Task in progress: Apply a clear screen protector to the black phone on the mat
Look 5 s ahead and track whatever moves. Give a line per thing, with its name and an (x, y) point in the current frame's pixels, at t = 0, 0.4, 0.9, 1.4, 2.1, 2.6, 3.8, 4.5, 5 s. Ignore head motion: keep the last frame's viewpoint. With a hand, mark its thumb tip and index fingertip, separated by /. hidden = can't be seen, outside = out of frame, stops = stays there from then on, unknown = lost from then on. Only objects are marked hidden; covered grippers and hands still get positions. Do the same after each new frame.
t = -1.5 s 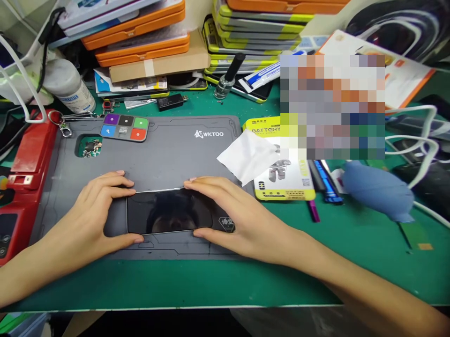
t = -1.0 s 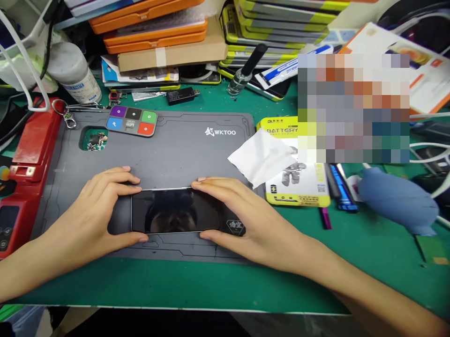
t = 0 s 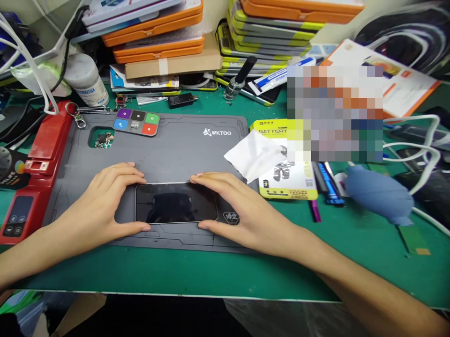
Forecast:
left hand: (150, 226)/(144, 183) (150, 226)/(147, 184) (152, 226)/(146, 185) (150, 224)/(144, 185) (150, 224)/(148, 184) (150, 222)/(150, 186) (153, 224)/(160, 191) (153, 224)/(156, 186) (153, 223)/(158, 185)
right hand: (198, 222)/(188, 179) (199, 223)/(189, 180) (200, 225)/(190, 170) (203, 224)/(192, 168) (205, 222)/(202, 182) (203, 223)/(202, 184) (201, 232)/(196, 182) (212, 222)/(204, 195) (219, 228)/(207, 200)

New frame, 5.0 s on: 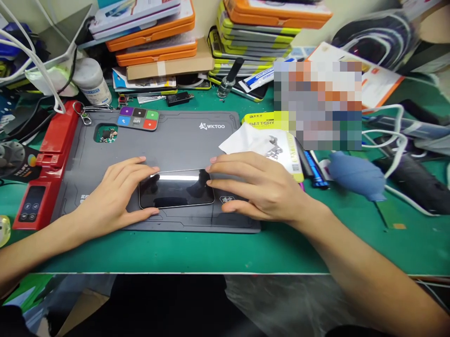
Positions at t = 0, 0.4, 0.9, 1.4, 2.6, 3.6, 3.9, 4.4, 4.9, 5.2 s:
left hand: (157, 209)/(160, 173) (157, 209)/(158, 171) (158, 211)/(156, 171) (158, 210)/(157, 171) (159, 211)/(158, 172) (160, 219)/(160, 174) (159, 217)/(161, 173) stops
right hand: (217, 208)/(205, 186) (216, 191)/(203, 175) (217, 213)/(207, 192) (226, 229)/(213, 206) (204, 230)/(189, 206) (180, 241)/(174, 209) (190, 219)/(185, 199) (189, 215)/(180, 193) (170, 232)/(159, 194) (180, 209)/(174, 190)

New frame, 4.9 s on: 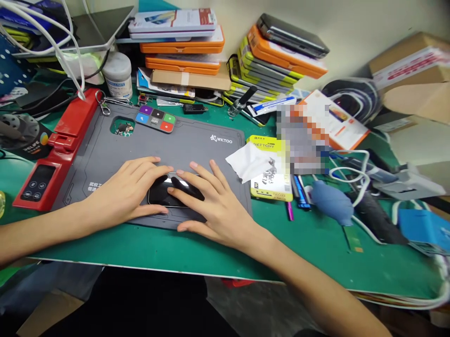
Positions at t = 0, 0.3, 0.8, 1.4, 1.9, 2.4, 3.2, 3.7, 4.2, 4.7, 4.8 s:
left hand: (166, 209)/(172, 172) (166, 209)/(171, 170) (166, 209)/(169, 176) (167, 207)/(171, 172) (165, 207)/(170, 173) (166, 209)/(170, 174) (165, 210)/(167, 170) (162, 205)/(176, 183) (151, 207)/(177, 205) (153, 211)/(175, 202) (155, 217)/(180, 202)
right hand: (175, 228)/(169, 189) (187, 207)/(184, 188) (208, 192)/(203, 184) (180, 212)/(176, 180) (211, 185)/(205, 181) (193, 199)/(186, 177) (189, 196)/(179, 177) (221, 175)/(211, 179) (223, 174)/(210, 178) (222, 174)/(211, 181) (223, 173)/(212, 182)

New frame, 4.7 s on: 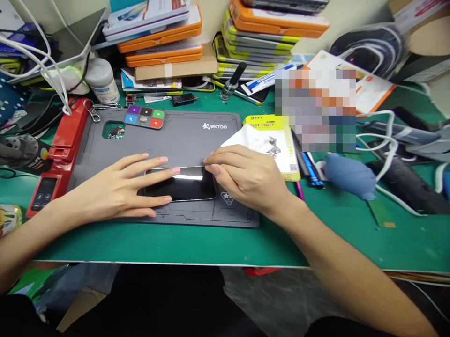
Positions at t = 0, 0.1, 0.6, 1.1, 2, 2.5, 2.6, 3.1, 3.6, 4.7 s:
left hand: (152, 210)/(171, 199) (155, 216)/(176, 199) (161, 196)/(163, 164) (161, 200)/(165, 172) (160, 200)/(171, 172) (161, 201)/(167, 165) (162, 203)/(166, 160) (150, 196)/(166, 169) (148, 196)/(167, 175) (150, 198)/(161, 179)
right hand: (213, 166)/(205, 175) (214, 165)/(206, 175) (212, 167)/(199, 162) (211, 195)/(198, 171) (208, 189)/(196, 170) (207, 176)/(193, 170) (209, 173)/(194, 169) (202, 206)/(190, 168) stops

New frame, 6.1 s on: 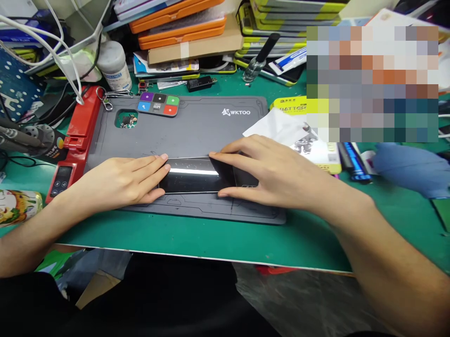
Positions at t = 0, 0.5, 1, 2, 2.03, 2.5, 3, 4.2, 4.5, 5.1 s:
left hand: (161, 189)/(170, 171) (160, 189)/(171, 172) (161, 190)/(169, 171) (162, 188)/(169, 172) (162, 188)/(169, 172) (160, 187)/(168, 171) (156, 186)/(174, 172) (170, 191)/(164, 159) (170, 191)/(164, 160) (171, 196)/(163, 162)

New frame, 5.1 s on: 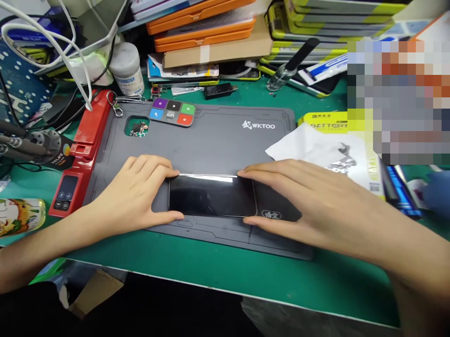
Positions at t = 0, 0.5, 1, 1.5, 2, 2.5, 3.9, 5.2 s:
left hand: (182, 214)/(174, 175) (182, 216)/(175, 174) (179, 209)/(175, 177) (179, 207)/(178, 172) (174, 203)/(179, 166) (175, 202)/(180, 166) (176, 202)/(180, 168) (180, 208)/(178, 170)
right hand: (246, 216)/(236, 177) (246, 214)/(234, 178) (247, 214)/(238, 174) (246, 213)/(237, 173) (244, 210)/(241, 174) (247, 206)/(241, 172) (247, 207)/(240, 174) (244, 214)/(231, 173)

